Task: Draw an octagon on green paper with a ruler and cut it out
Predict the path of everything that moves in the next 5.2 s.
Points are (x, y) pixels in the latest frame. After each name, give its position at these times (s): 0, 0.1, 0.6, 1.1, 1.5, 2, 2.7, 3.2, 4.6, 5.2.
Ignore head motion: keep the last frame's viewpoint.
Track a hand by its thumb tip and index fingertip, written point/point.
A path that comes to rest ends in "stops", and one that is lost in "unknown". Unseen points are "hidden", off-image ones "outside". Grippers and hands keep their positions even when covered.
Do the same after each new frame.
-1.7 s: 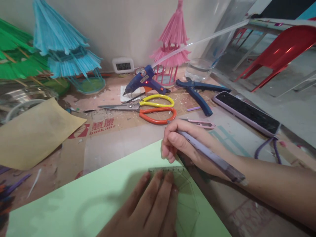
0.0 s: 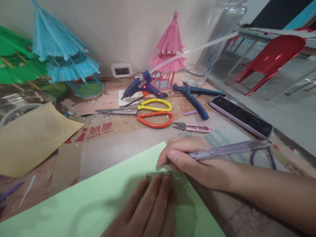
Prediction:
light green paper sheet: (113, 207) (113, 207) (113, 207) (113, 207) (113, 207) (113, 207) (113, 207) (113, 207) (113, 207) (117, 233)
clear triangular ruler: (161, 184) (161, 186) (161, 186) (161, 187) (161, 187) (162, 186) (161, 185) (162, 186) (167, 203) outside
purple pen: (217, 152) (210, 157) (198, 158) (198, 161) (204, 163) (210, 157) (220, 161) (208, 141) (198, 129) (185, 130)
left hand: (166, 222)/(171, 199) (166, 220)/(173, 197) (168, 226)/(175, 201) (168, 225)/(174, 199) (170, 226)/(174, 197) (167, 225)/(173, 197) (167, 225)/(173, 197) (166, 219)/(173, 195) (164, 223)/(168, 218) (72, 208)/(66, 190)
right hand: (162, 155)/(161, 169) (163, 159)/(168, 164) (149, 172)/(169, 170) (146, 176)/(167, 172) (155, 165)/(172, 172) (164, 160)/(178, 168) (170, 160)/(186, 167) (169, 152)/(185, 158) (161, 135)/(167, 144) (149, 145)/(146, 135)

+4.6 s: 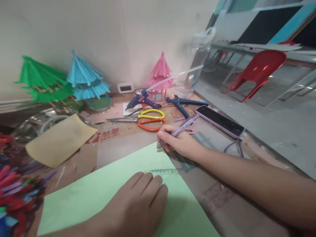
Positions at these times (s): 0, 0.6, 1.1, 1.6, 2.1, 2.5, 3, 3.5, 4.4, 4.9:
light green paper sheet: (121, 201) (126, 200) (118, 191) (111, 179) (108, 184) stops
clear triangular ruler: (158, 178) (151, 202) (151, 202) (151, 202) (142, 217) (146, 201) (137, 197) (146, 187) stops
purple pen: (179, 130) (173, 132) (166, 161) (168, 179) (170, 177) (160, 158) (170, 156) stops
left hand: (157, 195)/(161, 195) (94, 187)/(89, 175) (77, 174)/(74, 161) (108, 151)/(109, 136) (141, 227)/(146, 211) (134, 215)/(146, 204) (133, 208)/(140, 195) (140, 217)/(149, 200) (140, 215)/(150, 197) (140, 212)/(150, 196)
right hand: (154, 134)/(159, 142) (147, 143)/(146, 136) (145, 159)/(144, 146) (153, 171)/(152, 171) (147, 175)/(154, 167) (138, 155)/(146, 147) (142, 154)/(144, 158) (141, 151)/(145, 157) stops

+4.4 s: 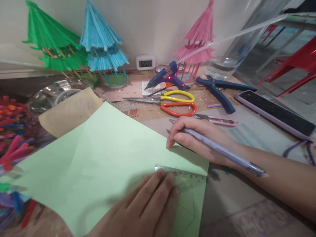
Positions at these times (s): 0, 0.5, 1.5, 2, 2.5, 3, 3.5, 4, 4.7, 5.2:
purple pen: (216, 147) (216, 147) (215, 147) (214, 146) (219, 146) (206, 142) (201, 148) (200, 147) (205, 140) (206, 138)
right hand: (170, 136)/(172, 144) (170, 135)/(171, 143) (170, 136)/(172, 142) (171, 135)/(172, 141) (172, 137)/(172, 141) (159, 151)/(175, 154) (157, 157)/(173, 159) (159, 154)/(174, 158) (170, 152)/(189, 155) (173, 152)/(192, 154)

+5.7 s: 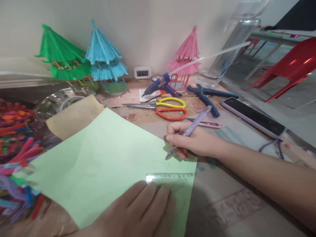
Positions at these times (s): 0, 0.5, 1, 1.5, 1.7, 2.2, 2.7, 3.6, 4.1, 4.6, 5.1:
light green paper sheet: (121, 167) (121, 167) (126, 165) (141, 154) (145, 150) stops
clear triangular ruler: (162, 186) (158, 195) (158, 195) (158, 195) (158, 195) (161, 185) (160, 184) hidden hidden (163, 178) (164, 177)
purple pen: (188, 134) (184, 134) (185, 139) (186, 146) (184, 139) (185, 137) (186, 137) (187, 134) (189, 133) stops
left hand: (163, 212)/(170, 204) (102, 153)/(100, 152) (79, 140)/(75, 127) (129, 113)/(126, 100) (145, 141)/(146, 124) (137, 191)/(155, 185) (147, 209)/(165, 190) unknown
right hand: (161, 142)/(174, 143) (161, 145)/(172, 143) (157, 153)/(169, 149) (160, 146)/(155, 152) (161, 135)/(157, 146) (158, 135)/(158, 146) (162, 135)/(158, 148) (162, 133)/(162, 150) (158, 133)/(162, 151) stops

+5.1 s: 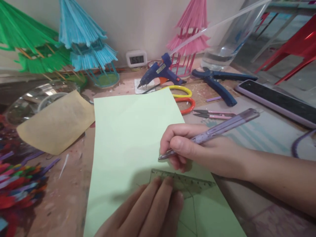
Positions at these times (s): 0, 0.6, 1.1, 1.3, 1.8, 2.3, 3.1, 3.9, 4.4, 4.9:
clear triangular ruler: (170, 191) (171, 189) (171, 190) (171, 190) (171, 189) (171, 189) (171, 190) (170, 189) (170, 189) (162, 210)
purple pen: (207, 136) (207, 136) (216, 142) (220, 157) (209, 156) (214, 166) (211, 162) (212, 143) (208, 140) (200, 128)
left hand: (160, 220)/(175, 197) (159, 219)/(175, 196) (156, 217)/(174, 197) (157, 216)/(175, 196) (155, 216)/(175, 196) (159, 220)/(176, 198) (160, 219)/(176, 197) (161, 218)/(175, 196) (160, 221)/(175, 195) outside/(168, 222)
right hand: (157, 142)/(166, 157) (156, 144)/(169, 158) (161, 156)/(185, 168) (158, 167)/(167, 165) (163, 169)/(166, 171) (162, 171)/(167, 177) (164, 167)/(166, 174) (179, 170)/(186, 170) (181, 165)/(187, 167) (179, 154)/(186, 149)

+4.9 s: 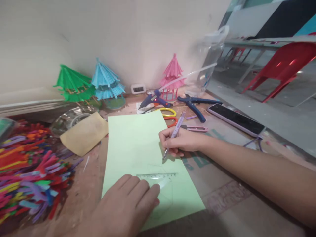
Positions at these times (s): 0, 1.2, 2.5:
light green paper sheet: (143, 160) (142, 154) (152, 154)
clear triangular ruler: (152, 183) (113, 171) (135, 149)
left hand: (154, 199)/(157, 195) (118, 167)/(113, 153) (134, 146)/(131, 140)

